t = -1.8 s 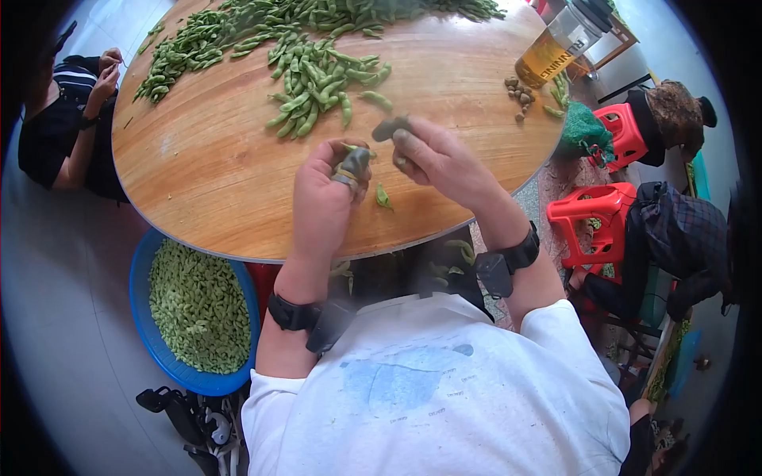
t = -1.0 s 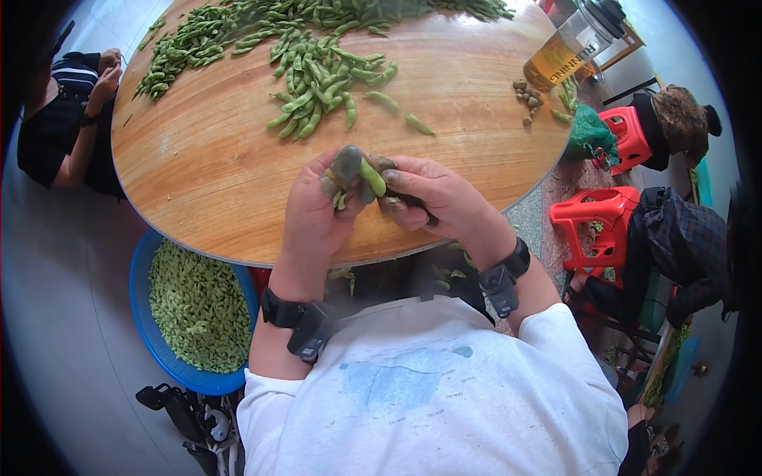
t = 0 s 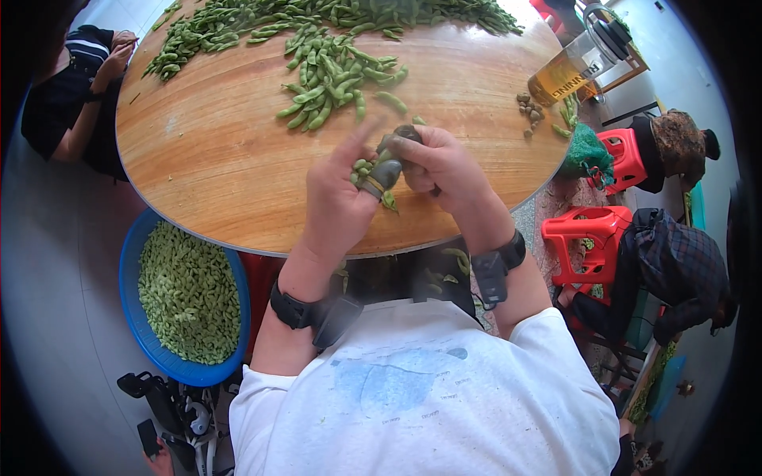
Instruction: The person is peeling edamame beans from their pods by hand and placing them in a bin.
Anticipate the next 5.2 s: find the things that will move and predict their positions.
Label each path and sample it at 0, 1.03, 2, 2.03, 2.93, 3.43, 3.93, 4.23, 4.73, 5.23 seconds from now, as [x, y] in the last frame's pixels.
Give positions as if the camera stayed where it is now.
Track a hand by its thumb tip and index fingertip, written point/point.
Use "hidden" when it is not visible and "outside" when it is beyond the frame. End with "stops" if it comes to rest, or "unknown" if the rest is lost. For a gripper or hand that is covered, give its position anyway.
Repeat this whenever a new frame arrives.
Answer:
small dark curved knife: [407, 140] [429, 143] [427, 176] [425, 177] [425, 196] [407, 154] [400, 164] [397, 159] hidden hidden
green edamame pod: [386, 152] [395, 242] stops
green edamame pod: [419, 121] [413, 126] [394, 157] [393, 157] [402, 182] [387, 158] [377, 156] [381, 156] [356, 155] [358, 151]
left hand: [380, 166]/[374, 118] [134, 287]/[129, 274] [375, 158]/[382, 131] [373, 160]/[380, 133] [389, 161]/[395, 158] [378, 163]/[380, 142] [372, 165]/[377, 135] [365, 157]/[368, 141] [341, 150]/[349, 141] [377, 178]/[378, 124]
right hand: [397, 137]/[395, 154] [414, 152]/[415, 154] [419, 151]/[412, 168] [416, 153]/[409, 167] [408, 171]/[396, 180] [398, 162]/[397, 167] [387, 171]/[393, 176] [388, 164]/[389, 173] [369, 181]/[383, 174] [400, 181]/[404, 175]

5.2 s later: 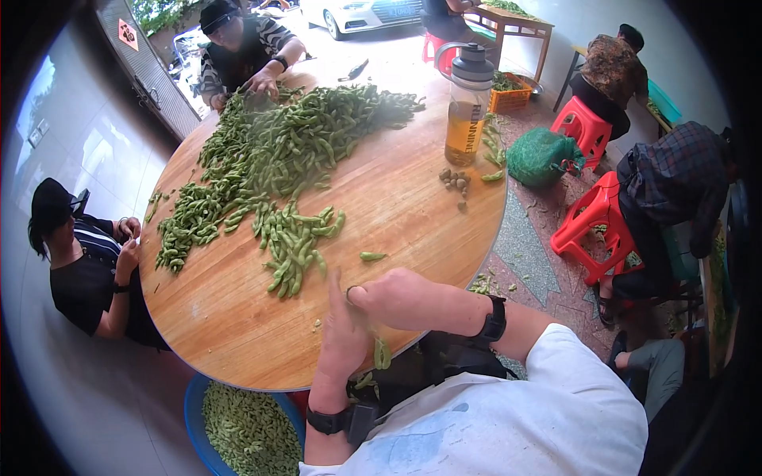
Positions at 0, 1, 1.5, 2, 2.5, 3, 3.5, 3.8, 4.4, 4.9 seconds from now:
small dark curved knife: hidden [359, 290] [375, 312] [363, 289] [365, 286] [371, 287] [377, 256] [373, 284] [352, 314] [359, 313]
green edamame pod: [330, 299] [328, 291] [332, 294] [335, 292] [343, 288] [351, 293] [388, 304] hidden hidden hidden
green edamame pod: [373, 256] [373, 256] [373, 256] [373, 256] [373, 256] [373, 256] [369, 263] [355, 293] [320, 302] [331, 304]
left hand: [355, 310]/[337, 272] [330, 301]/[326, 284] [337, 303]/[337, 291] [343, 301]/[336, 289] [339, 303]/[336, 280] [338, 301]/[341, 284] [363, 312]/[362, 279] [363, 305]/[354, 279] [310, 305]/[314, 290] [323, 308]/[322, 294]
right hand: [372, 306]/[371, 300] [349, 292]/[358, 302] [359, 296]/[357, 311] [360, 300]/[368, 300] [361, 297]/[365, 305] [367, 292]/[375, 306] [375, 262]/[383, 256] [365, 279]/[368, 290] [335, 300]/[338, 316] [343, 300]/[340, 310]

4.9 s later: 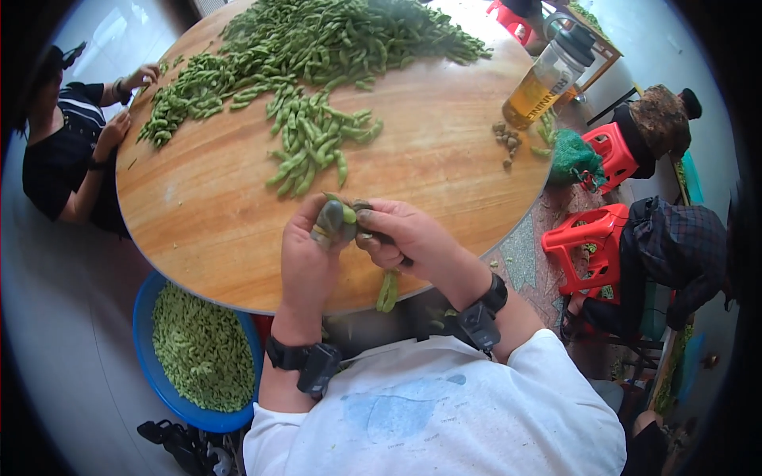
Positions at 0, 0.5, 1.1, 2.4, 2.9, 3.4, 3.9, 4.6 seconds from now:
small dark curved knife: [379, 233] [353, 166] [385, 212] [366, 194] [351, 164] [339, 140] [379, 227] [385, 246]
green edamame pod: [346, 213] [409, 227] hidden hidden hidden hidden hidden hidden
green edamame pod: [342, 168] [336, 158] [360, 221] [346, 208] [336, 208] [364, 251] stops
green edamame pod: hidden hidden hidden hidden hidden hidden [352, 210] [358, 227]
left hand: [341, 215]/[341, 197] [323, 212]/[331, 195] [346, 215]/[347, 185] [339, 210]/[336, 189] [337, 213]/[341, 190] [357, 232]/[375, 211] [336, 212]/[340, 190] [333, 216]/[344, 213]
right hand: [363, 212]/[357, 223] [349, 174]/[355, 175] [368, 210]/[359, 212] [364, 196]/[360, 211] [349, 227]/[361, 222] [329, 152]/[351, 144] [367, 209]/[367, 229] [372, 226]/[361, 242]

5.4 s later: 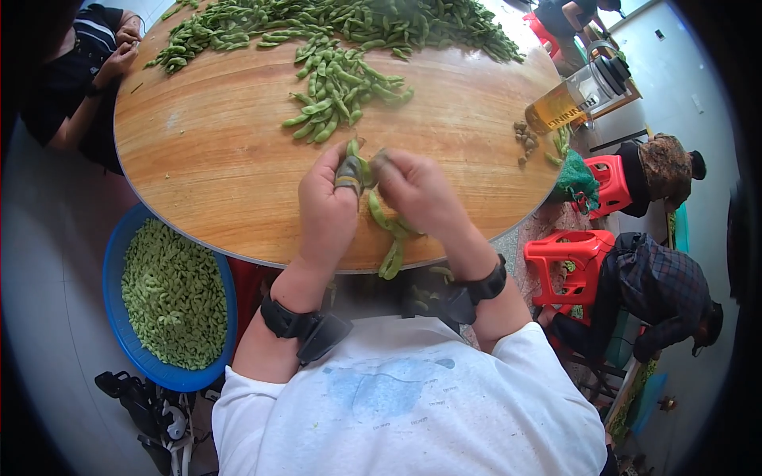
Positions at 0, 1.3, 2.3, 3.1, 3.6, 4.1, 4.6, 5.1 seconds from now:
small dark curved knife: [380, 162] [368, 108] [356, 173] hidden hidden [427, 103] [398, 135] [372, 175]
green edamame pod: [360, 162] [407, 207] hidden hidden hidden hidden hidden hidden
green edamame pod: hidden [364, 123] [346, 177] [355, 182] [352, 170] [398, 207] [398, 207] hidden
green edamame pod: hidden hidden hidden hidden hidden hidden [379, 126] [347, 177]
left hand: [353, 171]/[360, 146] [324, 152]/[332, 142] [328, 171]/[321, 163] [337, 176]/[334, 167] [338, 182]/[340, 159] [319, 151]/[326, 141] [348, 175]/[358, 151] [340, 167]/[338, 159]
right hand: [378, 163]/[377, 173] [372, 124]/[372, 109] [357, 179]/[357, 193] [363, 184]/[355, 195] [369, 176]/[365, 174] [413, 121]/[408, 105] [392, 143]/[398, 142] [370, 182]/[372, 204]

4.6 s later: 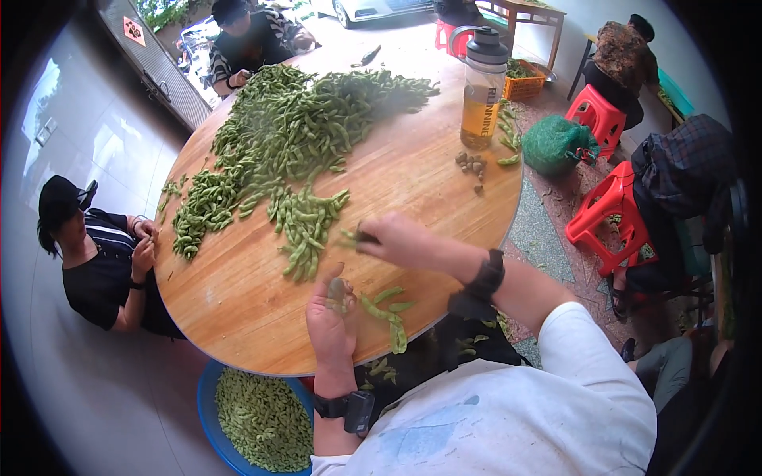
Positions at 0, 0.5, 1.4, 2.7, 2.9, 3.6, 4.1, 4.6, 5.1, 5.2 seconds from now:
small dark curved knife: [364, 237] [354, 282] hidden hidden [348, 277] [355, 272] [374, 269] [363, 259] [377, 291] [377, 292]
green edamame pod: [348, 238] [340, 291] [324, 289] [323, 282] [331, 277] [337, 266] [392, 291] [392, 291] hidden hidden
green edamame pod: hidden [349, 241] [349, 241] [349, 241] [349, 241] [349, 241] [349, 241] [343, 280] [336, 272] [336, 271]
left hand: [340, 289]/[339, 268] [332, 286]/[329, 281] [328, 288]/[323, 279] [324, 284]/[323, 265] [324, 284]/[322, 268] [332, 288]/[331, 273] [235, 383]/[229, 372] [312, 346]/[301, 321] [338, 287]/[333, 274] [340, 286]/[333, 273]
right hand: [362, 247]/[368, 242] [354, 288]/[366, 302] [348, 290]/[349, 284] [342, 302]/[346, 296] [344, 288]/[349, 279] [346, 282]/[346, 274] [375, 284]/[372, 278] [363, 270]/[370, 264] [365, 275]/[368, 291] [364, 278]/[364, 292]

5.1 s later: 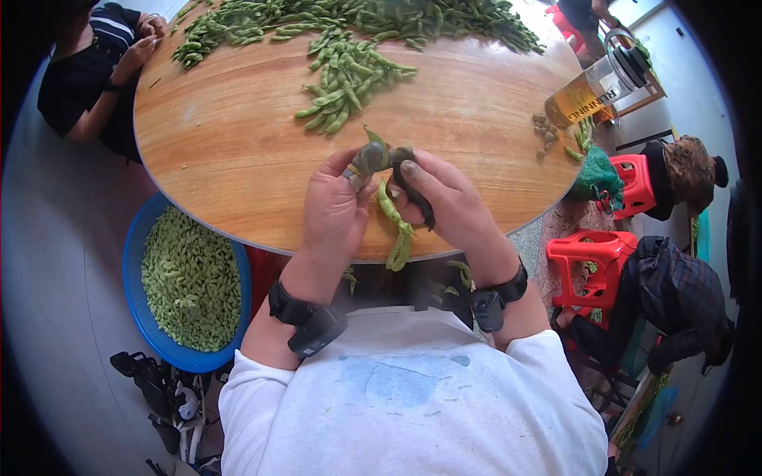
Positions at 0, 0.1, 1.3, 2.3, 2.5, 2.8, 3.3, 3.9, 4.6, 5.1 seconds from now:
small dark curved knife: [410, 188] [408, 190] [390, 166] [418, 155] [397, 163] [428, 69] [421, 174] [399, 194] [382, 172] [408, 123]
green edamame pod: [376, 142] [376, 140] [376, 159] [397, 165] hidden hidden hidden hidden hidden hidden
green edamame pod: hidden hidden hidden hidden hidden [410, 73] [387, 159] [374, 173] [357, 155] [414, 252]
left hand: [362, 161]/[364, 143] [365, 160]/[364, 142] [370, 162]/[385, 148] [378, 172]/[385, 160] [337, 152]/[337, 133] [346, 154]/[352, 137] [370, 161]/[379, 140] [366, 158]/[368, 149] [351, 174]/[368, 144] [360, 169]/[371, 139]
right hand: [406, 163]/[398, 183] [403, 166]/[393, 182] [394, 181]/[402, 182] [407, 140]/[408, 156] [401, 168]/[410, 167] [416, 81]/[420, 71] [400, 151]/[403, 162] [388, 169]/[377, 188] [386, 169]/[391, 176] [393, 131]/[395, 136]

